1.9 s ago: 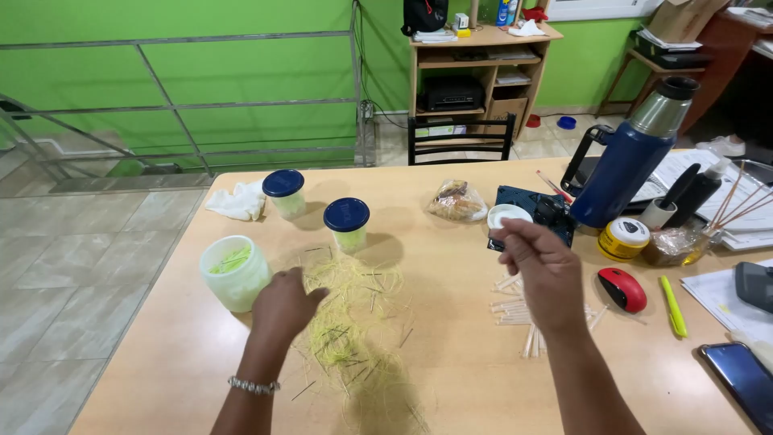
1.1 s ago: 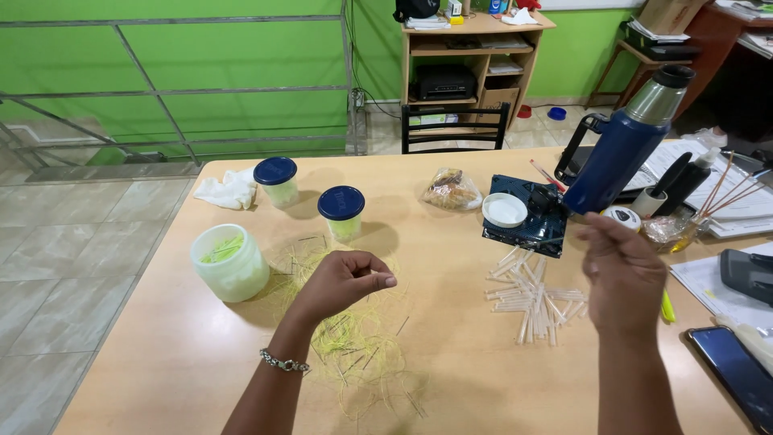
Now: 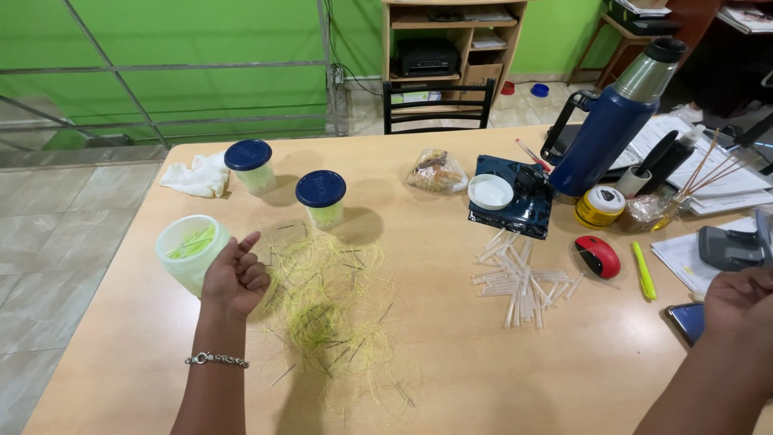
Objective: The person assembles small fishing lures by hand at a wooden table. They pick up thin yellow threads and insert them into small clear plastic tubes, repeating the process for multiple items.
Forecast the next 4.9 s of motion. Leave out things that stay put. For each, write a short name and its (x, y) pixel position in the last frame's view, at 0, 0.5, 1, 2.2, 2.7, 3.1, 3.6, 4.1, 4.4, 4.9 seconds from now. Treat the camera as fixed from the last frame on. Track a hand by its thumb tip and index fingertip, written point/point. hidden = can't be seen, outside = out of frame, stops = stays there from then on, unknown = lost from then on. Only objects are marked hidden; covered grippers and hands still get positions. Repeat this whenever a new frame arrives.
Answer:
thin yellow thread with metal needle: (513, 251) (669, 233) (559, 268) (519, 295) (529, 299) (493, 285) (442, 310) (436, 319) (457, 308) (458, 308)
left hand: (235, 237)/(255, 236) (309, 251)/(290, 242) (479, 331)/(466, 274) (503, 325)/(507, 318) (443, 344)/(441, 354) (376, 322)/(378, 334) (437, 306)/(438, 314) (437, 319)/(438, 331) (434, 331)/(435, 338) (435, 337)/(441, 334)
right hand: outside (672, 229)/(699, 219) (585, 243)/(587, 227) (544, 262)/(542, 246) (632, 239)/(639, 230) (597, 253)/(601, 244) (456, 311)/(461, 275) (438, 329)/(431, 314) (483, 291)/(478, 287) (481, 290)/(475, 284)

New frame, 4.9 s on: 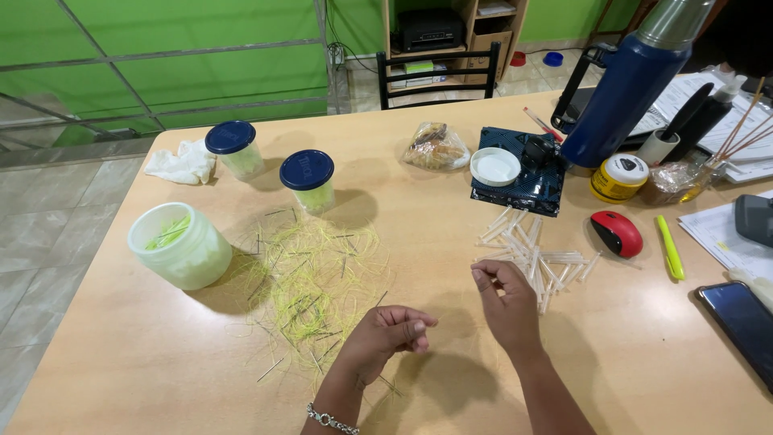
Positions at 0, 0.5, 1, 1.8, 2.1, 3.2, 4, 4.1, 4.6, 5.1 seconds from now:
thin yellow thread with metal needle: (453, 294) (432, 315) (430, 316) (417, 319) (416, 315) (432, 307) (429, 312) (429, 314) (432, 321) (422, 312)
left hand: (426, 326)/(434, 322) (430, 320)/(435, 317) (425, 329)/(433, 323) (408, 306)/(412, 297) (410, 304)/(407, 287) (428, 323)/(432, 310) (418, 315)/(424, 313) (419, 315)/(424, 314) (429, 333)/(441, 328) (419, 315)/(424, 300)
right hand: (478, 274)/(472, 267) (440, 316)/(431, 312) (437, 316)/(433, 310) (425, 324)/(420, 323) (426, 326)/(422, 329) (446, 306)/(434, 292) (435, 326)/(432, 315) (436, 323)/(437, 319) (435, 323)/(433, 317) (432, 321)/(426, 318)

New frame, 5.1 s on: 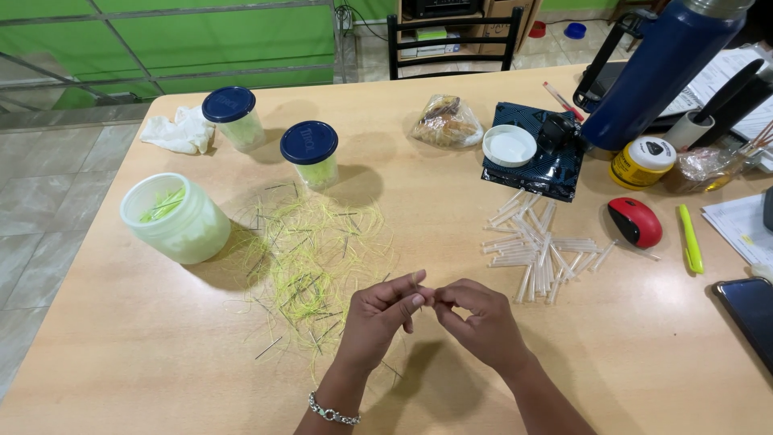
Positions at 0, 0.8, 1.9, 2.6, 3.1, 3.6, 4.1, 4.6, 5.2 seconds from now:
thin yellow thread with metal needle: (425, 294) (423, 287) (424, 291) (422, 287) (441, 306) (416, 289) (426, 287) (435, 296) (437, 305)
left hand: (422, 297)/(428, 281) (423, 296)/(424, 276) (422, 296)/(423, 277) (422, 295)/(423, 276) (437, 327)/(449, 308) (419, 294)/(418, 273) (418, 297)/(429, 292) (436, 314)/(439, 298) (431, 324)/(443, 308)
right hand: (436, 304)/(429, 301) (507, 272)/(512, 244) (436, 307)/(430, 310) (489, 281)/(490, 260) (452, 292)/(444, 289) (431, 312)/(428, 318) (446, 315)/(438, 325) (455, 293)/(437, 276) (448, 297)/(440, 290)

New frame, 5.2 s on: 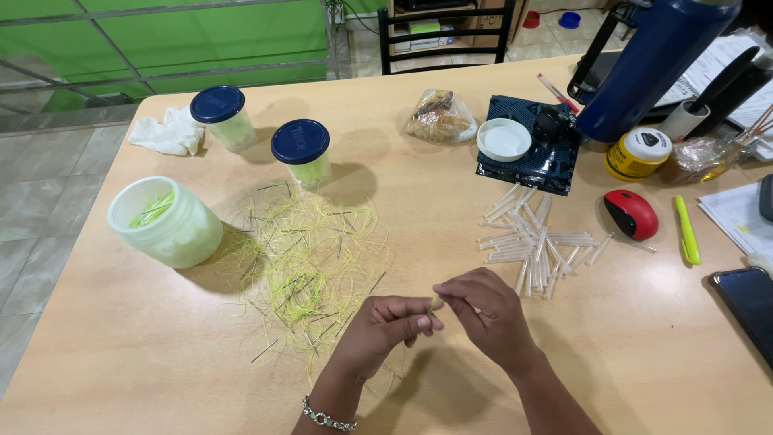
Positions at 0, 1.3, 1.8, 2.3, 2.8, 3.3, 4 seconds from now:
thin yellow thread with metal needle: (434, 303) (432, 296) (424, 323) (432, 301) (433, 297) (432, 296) (414, 295)
left hand: (429, 322)/(440, 306) (434, 308)/(415, 285) (430, 330)/(418, 288) (430, 312)/(434, 299) (429, 304)/(430, 295) (427, 302)/(427, 307) (423, 299)/(427, 314)
right hand: (445, 295)/(436, 288) (446, 292)/(442, 293) (432, 327)/(423, 325) (445, 294)/(442, 297) (446, 292)/(442, 292) (448, 291)/(445, 293) (427, 309)/(410, 286)

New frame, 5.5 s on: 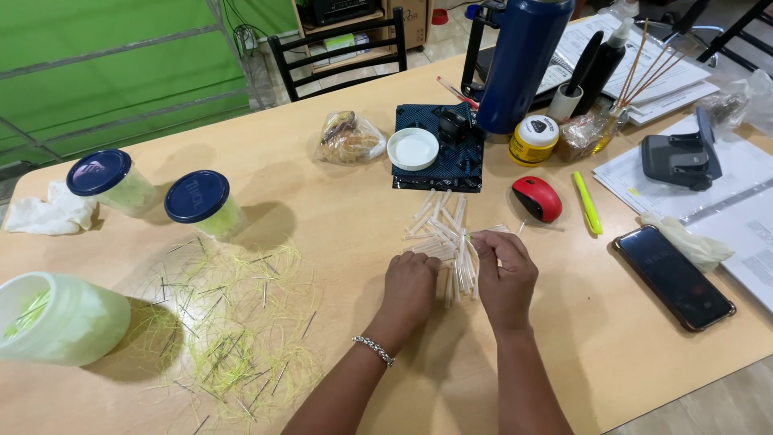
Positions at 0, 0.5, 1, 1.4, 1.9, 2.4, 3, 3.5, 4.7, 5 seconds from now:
thin yellow thread with metal needle: (470, 237) (393, 278) (382, 292) (378, 297) (380, 299) (379, 300) (380, 298) (378, 300) stops
small clear plastic tube: (423, 254) (357, 284) (351, 295) (348, 297) (348, 299) (348, 298) (370, 301) stops
left hand: (432, 275)/(433, 271) (389, 288)/(381, 276) (382, 293)/(382, 302) (382, 299)/(380, 296) (384, 302)/(380, 303) (382, 305)/(380, 304) (366, 308)/(383, 287) (368, 309)/(383, 284) stops
right hand: (478, 237)/(475, 239) (401, 276)/(399, 276) (391, 290)/(386, 286) (382, 294)/(380, 293) (384, 296)/(381, 298) (384, 298)/(380, 298) (394, 298)/(389, 293) (390, 301)/(386, 294) (391, 307)/(385, 297) (389, 312)/(384, 306)

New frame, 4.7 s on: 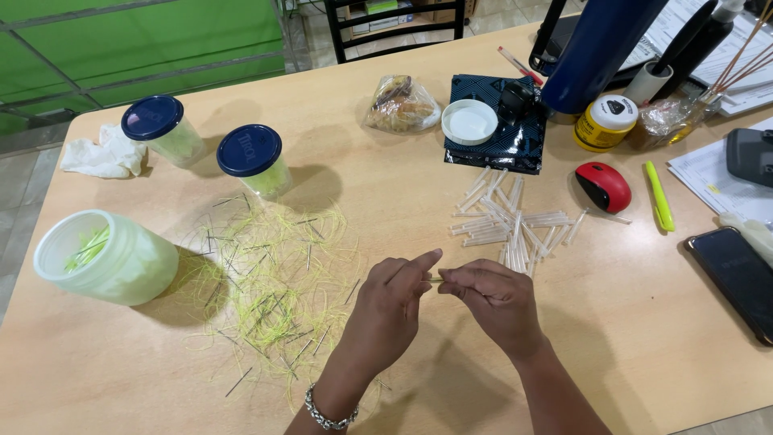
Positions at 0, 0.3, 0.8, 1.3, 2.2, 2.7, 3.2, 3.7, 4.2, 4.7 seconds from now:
small clear plastic tube: (426, 279) (428, 283) (421, 280) (429, 274) (433, 292) (436, 290) (442, 283) (446, 279) (447, 280) (430, 272)
left hand: (420, 285)/(436, 254) (419, 289)/(440, 256) (418, 284)/(429, 254) (421, 280)/(433, 264) (440, 290)/(443, 296) (441, 289)/(441, 296) (438, 285)/(451, 280) (441, 282)/(456, 271) (443, 283)/(457, 271) (423, 279)/(436, 261)
right hand: (446, 287)/(442, 276) (442, 292)/(439, 284) (454, 277)/(448, 267) (455, 278)/(450, 260) (442, 298)/(440, 288) (447, 289)/(442, 283) (454, 282)/(449, 273) (459, 277)/(458, 271) (458, 279)/(458, 277) (465, 274)/(457, 265)

